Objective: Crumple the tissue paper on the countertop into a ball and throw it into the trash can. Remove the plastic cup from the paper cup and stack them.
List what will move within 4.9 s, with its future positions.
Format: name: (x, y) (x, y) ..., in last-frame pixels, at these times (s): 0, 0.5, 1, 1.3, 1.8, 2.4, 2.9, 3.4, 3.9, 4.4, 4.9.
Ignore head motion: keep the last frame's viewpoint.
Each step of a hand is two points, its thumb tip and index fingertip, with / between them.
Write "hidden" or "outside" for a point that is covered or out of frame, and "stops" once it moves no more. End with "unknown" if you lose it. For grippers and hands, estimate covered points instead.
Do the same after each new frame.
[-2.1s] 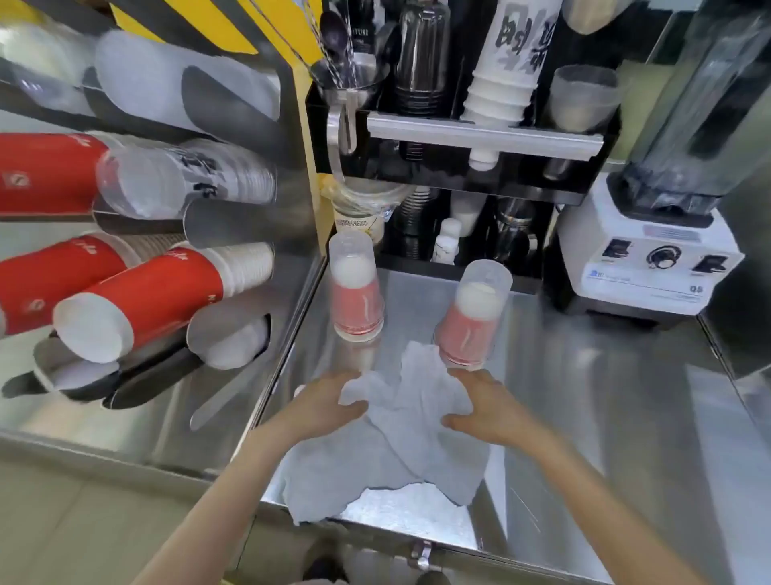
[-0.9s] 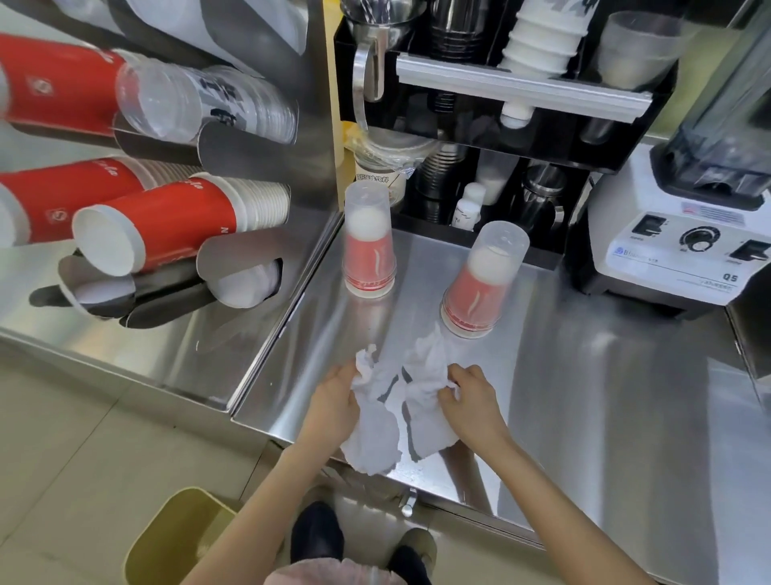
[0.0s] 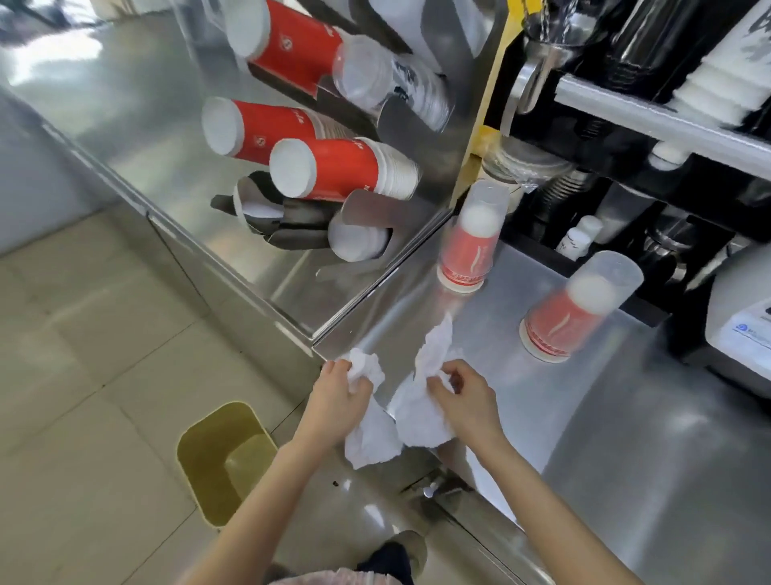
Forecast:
white tissue sheet: (370, 416) (173, 490) (74, 527) (104, 516) (171, 477) (222, 486) (217, 466) (224, 471) stops
white tissue sheet: (424, 392) (280, 408) (214, 452) (222, 458) (237, 444) (264, 461) (265, 467) (262, 478) stops
left hand: (354, 368)/(347, 383) (143, 441)/(142, 466) (45, 516)/(45, 477) (92, 497)/(90, 472) (165, 467)/(157, 454) (215, 477)/(210, 459) (231, 472)/(220, 457) (193, 462)/(179, 443) (106, 453)/(85, 415) (37, 412)/(25, 351) (184, 350)/(187, 280)
right hand: (421, 372)/(424, 368) (252, 407)/(247, 395) (142, 472)/(163, 449) (163, 469)/(180, 441) (215, 450)/(208, 436) (247, 462)/(245, 452) (245, 468)/(249, 450) (206, 464)/(215, 429) (144, 441)/(156, 389) (91, 414)/(119, 345) (249, 360)/(277, 299)

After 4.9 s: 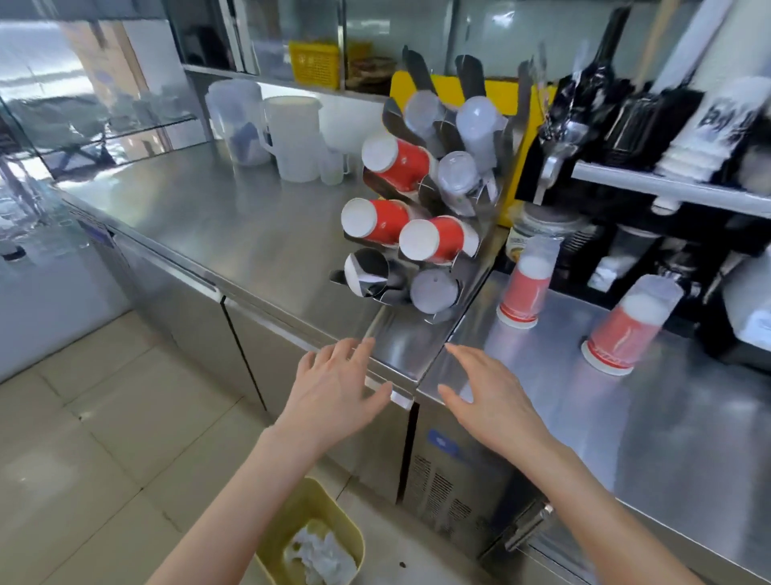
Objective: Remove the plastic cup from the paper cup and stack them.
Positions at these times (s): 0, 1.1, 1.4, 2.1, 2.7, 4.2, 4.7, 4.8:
tall frosted plastic cup: (632, 323) (632, 323) (633, 320) (648, 299) (653, 291) (594, 285) (557, 322) (553, 325)
left hand: (395, 370)/(378, 323) (646, 318)/(629, 285) (641, 314)/(626, 282) (666, 291)/(652, 266) (672, 283)/(659, 253) (617, 280)/(608, 248) (573, 323)/(559, 295) (566, 330)/(553, 299)
right hand: (438, 374)/(443, 328) (675, 302)/(687, 277) (654, 305)/(665, 280) (668, 286)/(678, 259) (665, 294)/(680, 266) (614, 322)/(599, 300) (574, 332)/(565, 308) (570, 332)/(563, 309)

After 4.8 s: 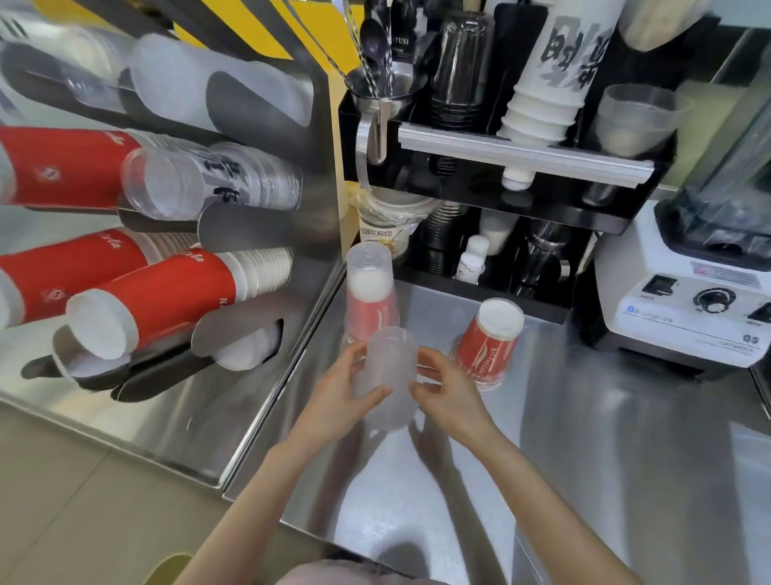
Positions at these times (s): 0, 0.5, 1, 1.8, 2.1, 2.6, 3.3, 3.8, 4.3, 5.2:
tall frosted plastic cup: (370, 289) (370, 289) (368, 290) (371, 265) (376, 238) (381, 310) (370, 369) (370, 363) stops
clear plastic cup: hidden hidden hidden hidden (337, 281) (337, 281) (337, 281) (337, 281) (356, 261) (357, 234)
red paper cup: (371, 304) (371, 304) (362, 300) (345, 284) (345, 284) (345, 284) (345, 284) (345, 284) (361, 271) (363, 246)
left hand: (398, 392)/(381, 345) (353, 341)/(348, 315) (384, 337)/(348, 311) (382, 313)/(352, 272) (380, 280)/(363, 223) (383, 348)/(373, 294) (369, 390)/(360, 351) (349, 293)/(345, 270) (380, 292)/(370, 254) (376, 251)/(368, 213)
right hand: (411, 384)/(404, 347) (426, 338)/(420, 309) (360, 283)/(377, 230) (365, 256)/(386, 207) (376, 235)/(397, 170) (375, 308)/(392, 238) (362, 369)/(381, 314) (404, 304)/(411, 287) (380, 299)/(384, 263) (402, 309)/(397, 306)

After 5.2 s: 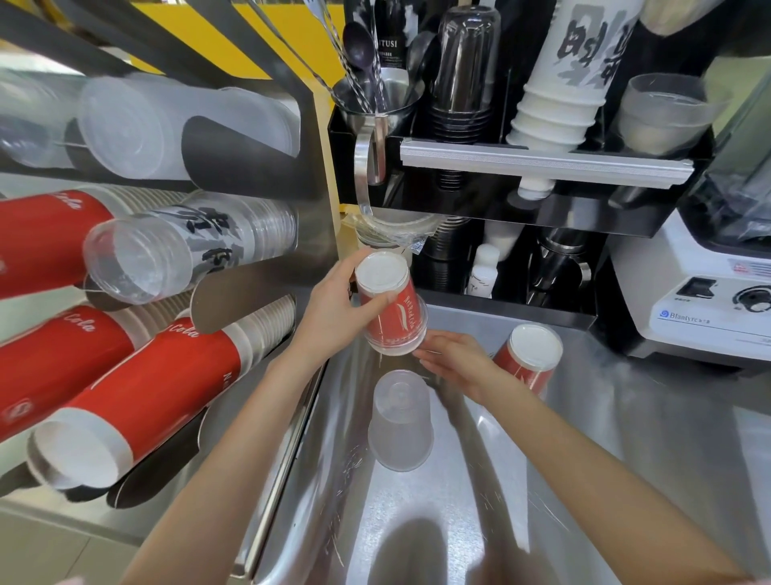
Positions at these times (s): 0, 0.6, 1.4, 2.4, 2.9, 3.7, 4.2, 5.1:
clear plastic cup: (390, 302) (374, 284) (403, 290) (520, 450) (511, 466) stops
clear plastic cup: (526, 358) (526, 358) (526, 358) (526, 358) (526, 358) (526, 358) (522, 362) (565, 324)
red paper cup: (526, 358) (526, 358) (526, 358) (526, 358) (526, 358) (526, 358) (524, 362) (538, 370)
red paper cup: (390, 303) (388, 334) (407, 340) stops
left hand: (394, 291)/(379, 246) (377, 285)/(357, 238) (408, 286)/(388, 229) (540, 461)/(534, 387) (526, 480)/(524, 411) (515, 385)/(491, 340) (525, 398)/(494, 360) (556, 367)/(531, 301)
right hand: (422, 341)/(415, 337) (420, 358)/(416, 360) (415, 312)/(430, 253) (524, 473)/(540, 412) (520, 492)/(536, 436) (556, 387)/(577, 350) (517, 364)/(534, 323) (563, 340)/(592, 278)

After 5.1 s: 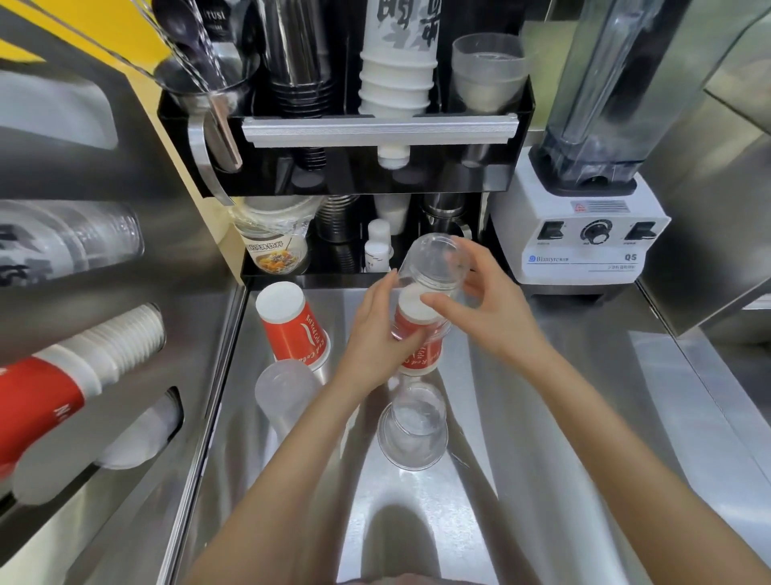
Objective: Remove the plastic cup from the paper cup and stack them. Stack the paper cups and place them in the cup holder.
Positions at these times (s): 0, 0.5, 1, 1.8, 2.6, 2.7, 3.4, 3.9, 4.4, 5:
clear plastic cup: (430, 283) (430, 371) (421, 425) stops
red paper cup: (418, 332) (418, 332) (418, 332) (418, 332) (407, 305) (390, 284) (261, 266) (282, 312) (285, 317) (293, 321)
left hand: (431, 326)/(402, 267) (440, 421)/(402, 354) (431, 462)/(411, 414) (406, 338)/(402, 294) (419, 296)/(412, 253) (406, 273)/(395, 224) (268, 256)/(242, 211) (284, 304)/(266, 271) (288, 324)/(260, 280) (307, 352)/(283, 330)
right hand: (421, 298)/(438, 235) (419, 399)/(434, 321) (410, 442)/(425, 373) (450, 365)/(463, 318) (410, 317)/(423, 272) (396, 300)/(409, 251) (273, 286)/(276, 234) (293, 326)/(294, 283) (299, 331)/(302, 286) (292, 343)/(297, 293)

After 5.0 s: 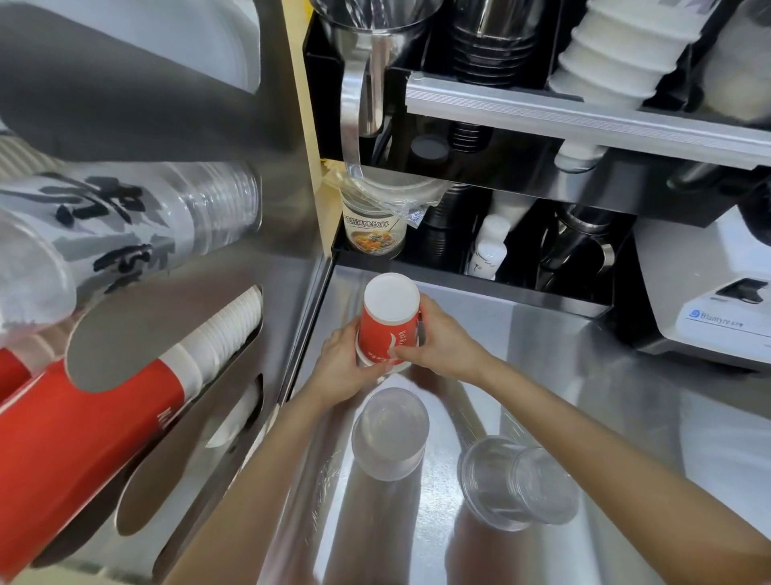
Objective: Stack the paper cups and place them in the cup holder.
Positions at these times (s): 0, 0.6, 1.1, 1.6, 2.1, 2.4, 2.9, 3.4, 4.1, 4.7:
red paper cup: (389, 322) (406, 302) (428, 307) (407, 417) hidden hidden outside outside outside hidden
left hand: (401, 364)/(369, 324) (410, 347)/(381, 294) (428, 366)/(383, 284) (405, 478)/(307, 363) unknown
right hand: (386, 350)/(398, 289) (402, 331)/(418, 270) (426, 379)/(453, 252) (408, 528)/(429, 352) outside unknown

